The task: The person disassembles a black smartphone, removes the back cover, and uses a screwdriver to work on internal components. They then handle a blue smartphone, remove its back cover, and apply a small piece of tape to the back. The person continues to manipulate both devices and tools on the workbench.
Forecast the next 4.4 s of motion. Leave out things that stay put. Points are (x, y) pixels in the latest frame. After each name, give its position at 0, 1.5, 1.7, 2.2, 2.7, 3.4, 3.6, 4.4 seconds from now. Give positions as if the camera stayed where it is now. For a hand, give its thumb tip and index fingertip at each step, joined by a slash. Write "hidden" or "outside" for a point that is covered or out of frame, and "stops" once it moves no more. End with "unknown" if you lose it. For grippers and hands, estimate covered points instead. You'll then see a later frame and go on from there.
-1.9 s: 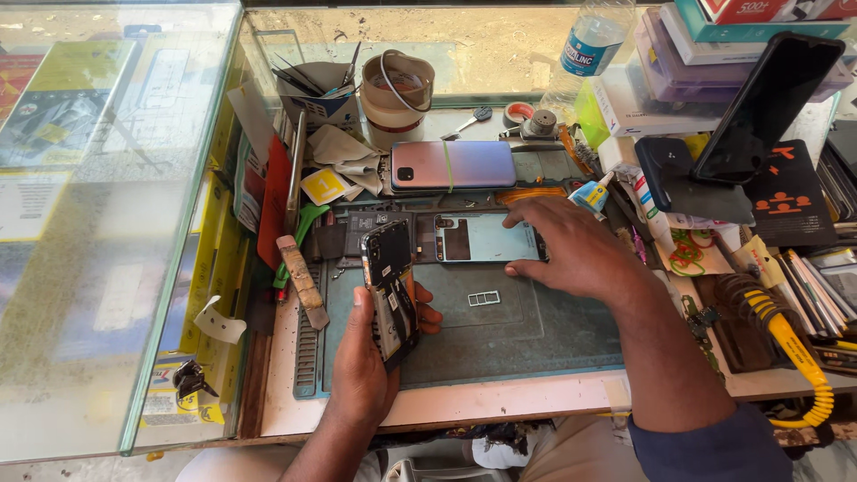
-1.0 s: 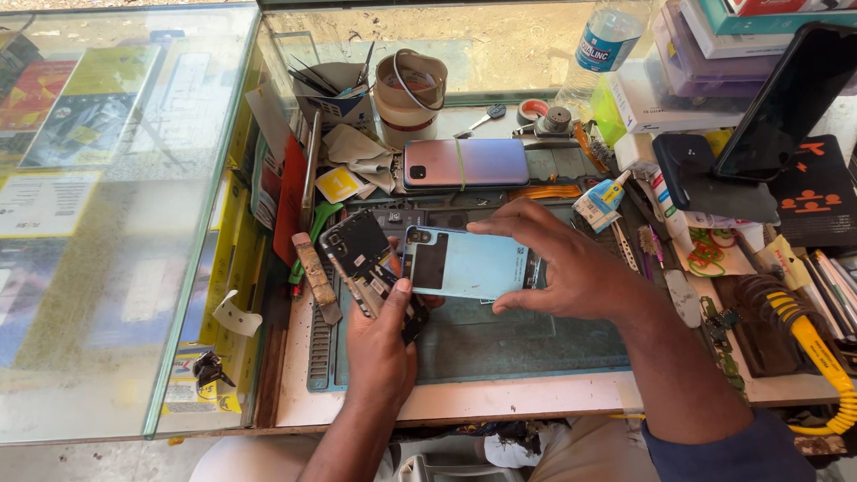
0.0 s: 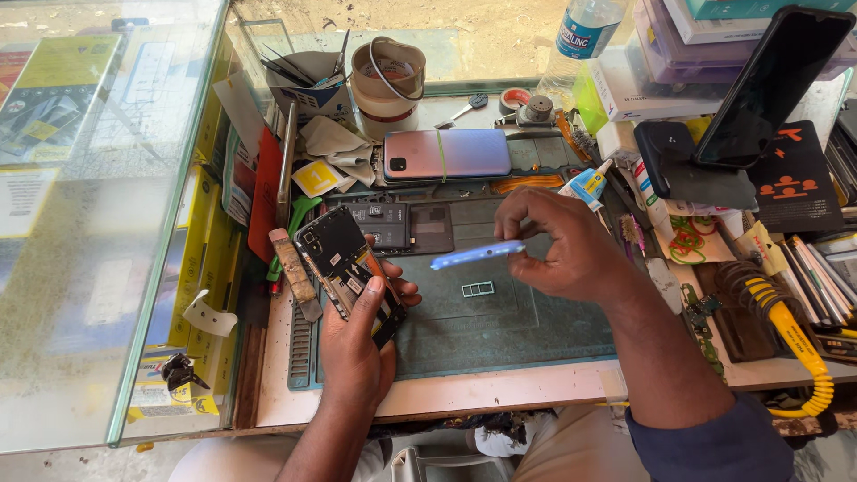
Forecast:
black smartphone body: (349, 277) (352, 266) (351, 267) (376, 254) (377, 254) (393, 269) (399, 270) (432, 283)
blue phone back cover: (478, 254) (444, 276) (447, 280) (460, 289) (457, 299) (461, 255) (454, 252) (437, 279)
left hand: (376, 281)/(369, 245) (396, 290)/(373, 245) (397, 290)/(377, 246) (424, 270)/(397, 223) (429, 271)/(395, 223) (335, 275)/(414, 243) (362, 278)/(417, 250) (413, 278)/(416, 235)
right hand: (506, 257)/(510, 235) (482, 285)/(479, 270) (479, 288)/(472, 271) (497, 344)/(446, 270) (474, 339)/(439, 257) (474, 300)/(462, 230) (460, 291)/(457, 223) (445, 333)/(421, 227)

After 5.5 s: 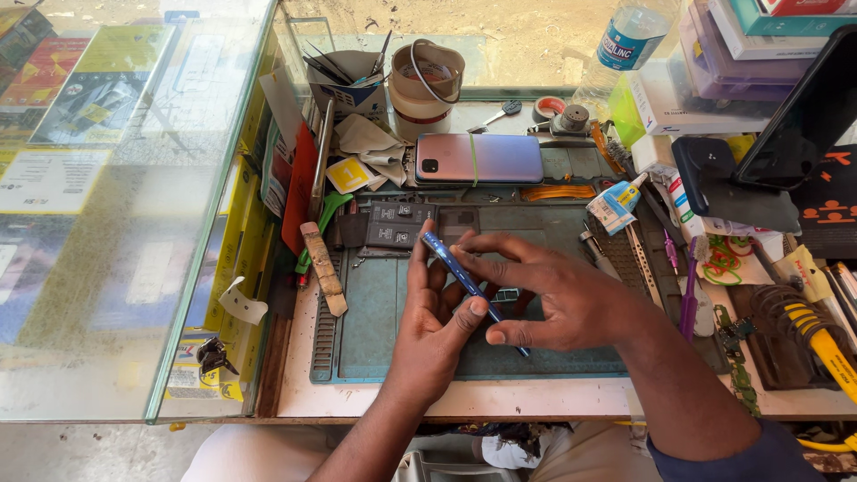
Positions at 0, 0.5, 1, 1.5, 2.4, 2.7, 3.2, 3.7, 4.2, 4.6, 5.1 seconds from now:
black smartphone body: (471, 293) (452, 285) (487, 306) (501, 356) (482, 324) (475, 315) (448, 320) (440, 315) (427, 303) (418, 294) (436, 287)
blue phone back cover: (475, 291) (454, 283) (493, 306) (505, 362) (483, 319) (477, 310) (448, 320) (440, 315) (427, 303) (418, 294) (436, 287)
left hand: (481, 301)/(425, 226) (480, 294)/(401, 235) (487, 362)/(473, 239) (494, 380)/(514, 323) (475, 339)/(486, 308) (473, 330)/(481, 311) (453, 305)/(455, 288) (433, 297)/(439, 279) (419, 295)/(423, 271) (402, 285)/(403, 261) (405, 279)/(382, 256)
right hand: (489, 345)/(449, 253) (477, 331)/(450, 258) (533, 321)/(495, 256) (541, 372)/(514, 347) (516, 334)/(490, 304) (519, 323)/(491, 293) (477, 345)/(511, 329) (478, 371)/(516, 346) (471, 364)/(522, 347) (474, 360)/(523, 349) (488, 362)/(495, 338)

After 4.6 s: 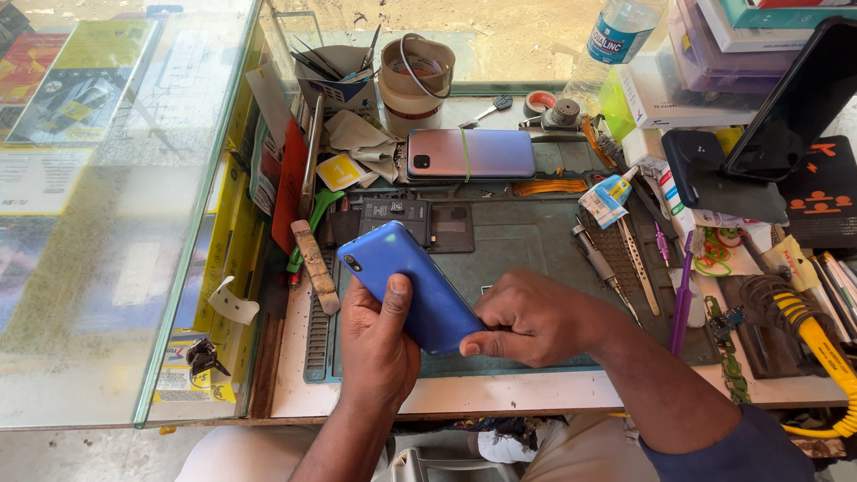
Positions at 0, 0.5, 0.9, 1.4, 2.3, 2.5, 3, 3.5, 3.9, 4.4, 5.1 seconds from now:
black smartphone body: (411, 288) (429, 281) (427, 278) (427, 275) (454, 294) (454, 295) (424, 286) (450, 300) (420, 295) (459, 297) (429, 289)
blue phone back cover: (411, 288) (429, 281) (427, 278) (427, 275) (454, 285) (454, 283) (452, 279) (451, 275) hidden hidden hidden
small SIM card tray: (506, 287) (506, 287) (506, 287) (506, 287) (506, 287) (506, 287) (506, 287) (508, 253) (509, 227) (514, 265) (499, 280)
left hand: (395, 279)/(396, 256) (398, 273)/(375, 250) (392, 270)/(378, 245) (381, 262)/(356, 213) (428, 292)/(425, 279) (423, 289)/(420, 277) (357, 252)/(382, 254) (424, 300)/(414, 269) (409, 261)/(403, 231) (471, 287)/(450, 221) (407, 278)/(403, 269)
right hand: (468, 354)/(517, 341) (482, 355)/(489, 332) (472, 346)/(476, 323) (460, 333)/(433, 269) (479, 309)/(460, 274) (476, 315)/(458, 273) (506, 257)/(491, 259) (510, 300)/(505, 280) (510, 238)/(502, 223) (490, 282)/(486, 273) (503, 237)/(483, 241)

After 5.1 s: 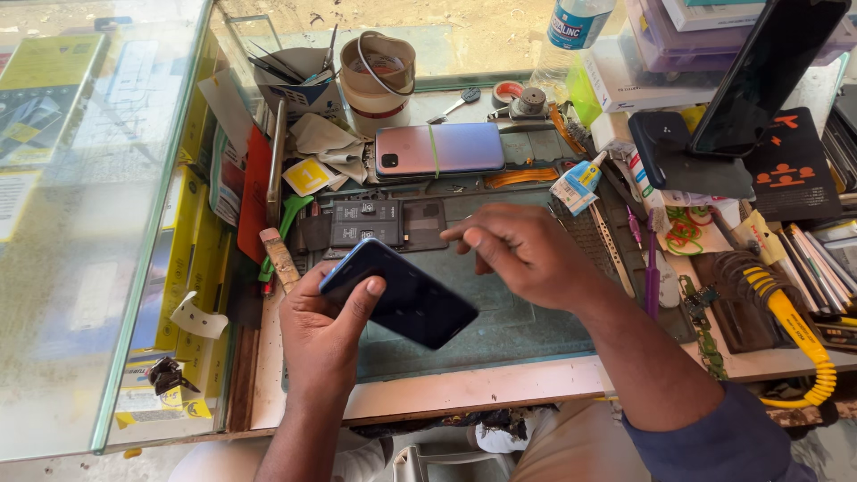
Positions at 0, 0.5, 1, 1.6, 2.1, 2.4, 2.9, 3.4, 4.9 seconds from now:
black smartphone body: (399, 295) (361, 296) (365, 295) (366, 294) (370, 296) (368, 296) (361, 296) (350, 291) (354, 293)
small SIM card tray: (467, 281) (454, 293) (448, 311) (448, 310) (447, 311) (452, 309) (457, 301) (450, 292) (436, 308)
left hand: (375, 285)/(372, 276) (340, 269)/(319, 244) (381, 275)/(329, 240) (382, 276)/(330, 240) (396, 277)/(338, 240) (392, 275)/(337, 239) (377, 268)/(323, 236) (348, 265)/(304, 241) (361, 269)/(323, 253)
right hand: (469, 237)/(451, 242) (448, 305)/(446, 294) (444, 326)/(448, 320) (442, 326)/(448, 319) (439, 327)/(444, 323) (441, 322)/(446, 307) (446, 317)/(446, 308) (454, 308)/(442, 296) (453, 308)/(429, 306)

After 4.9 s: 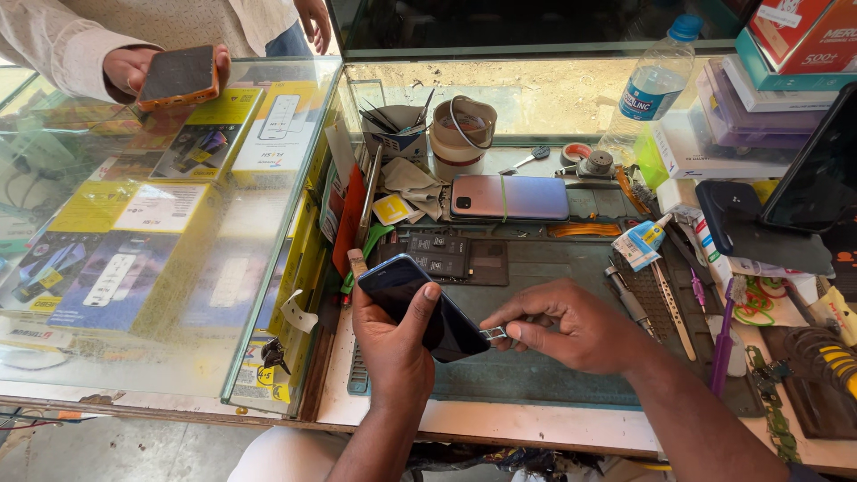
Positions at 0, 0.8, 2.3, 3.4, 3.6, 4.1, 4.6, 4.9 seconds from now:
black smartphone body: (423, 308) (425, 309) (435, 313) (439, 314) (435, 313) (443, 315) (503, 295) (522, 311)
left hand: (433, 287)/(400, 270) (440, 289)/(407, 275) (446, 293)/(415, 271) (442, 289)/(413, 265) (437, 294)/(397, 259) (448, 297)/(418, 270) (474, 303)/(461, 289) (514, 361)/(479, 275)
right hand: (510, 334)/(487, 330) (503, 338)/(486, 333) (498, 347)/(492, 344) (500, 343)/(491, 344) (497, 353)/(489, 344) (499, 362)/(499, 351) (541, 283)/(543, 280) (538, 282)/(538, 286)

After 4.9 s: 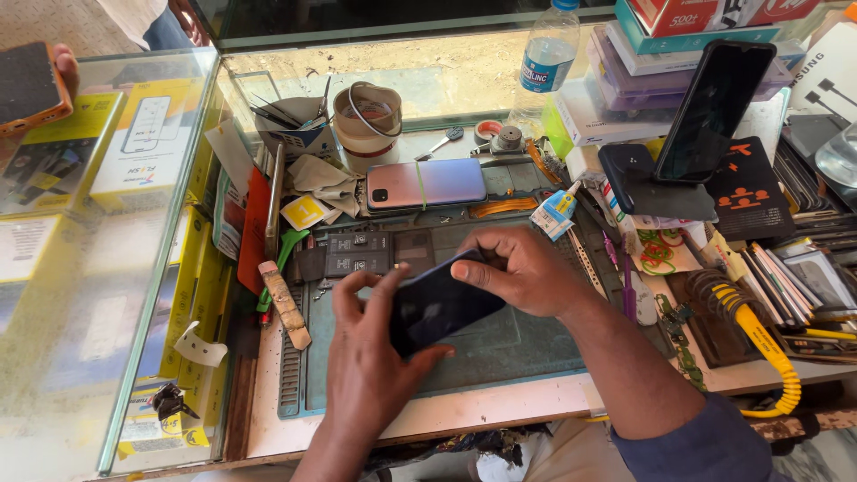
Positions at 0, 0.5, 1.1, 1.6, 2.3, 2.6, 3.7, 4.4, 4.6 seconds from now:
black smartphone body: (446, 303) (408, 308) (427, 321) (438, 327) (435, 328) (421, 314) (412, 325) stops
blue phone back cover: (418, 283) (413, 308) (427, 321) (438, 327) (436, 327) (424, 314) (415, 325) stops
metal precision screwdriver: (553, 280) (553, 280) (553, 280) (553, 280) (553, 280) (553, 280) (596, 259) (587, 261) (587, 261)
left hand: (444, 355)/(397, 271) (412, 354)/(437, 285) (392, 305)/(457, 300) (411, 313)/(458, 357) (417, 330)/(459, 324) (422, 329)/(444, 292) (416, 334)/(440, 298) stops
right hand: (458, 271)/(460, 274) (482, 240)/(456, 264) (456, 260)/(455, 269) (438, 307)/(433, 270) (495, 222)/(469, 243) (560, 170)/(535, 191) (587, 266)/(599, 248) (596, 279)/(609, 273) (596, 270)/(614, 269)

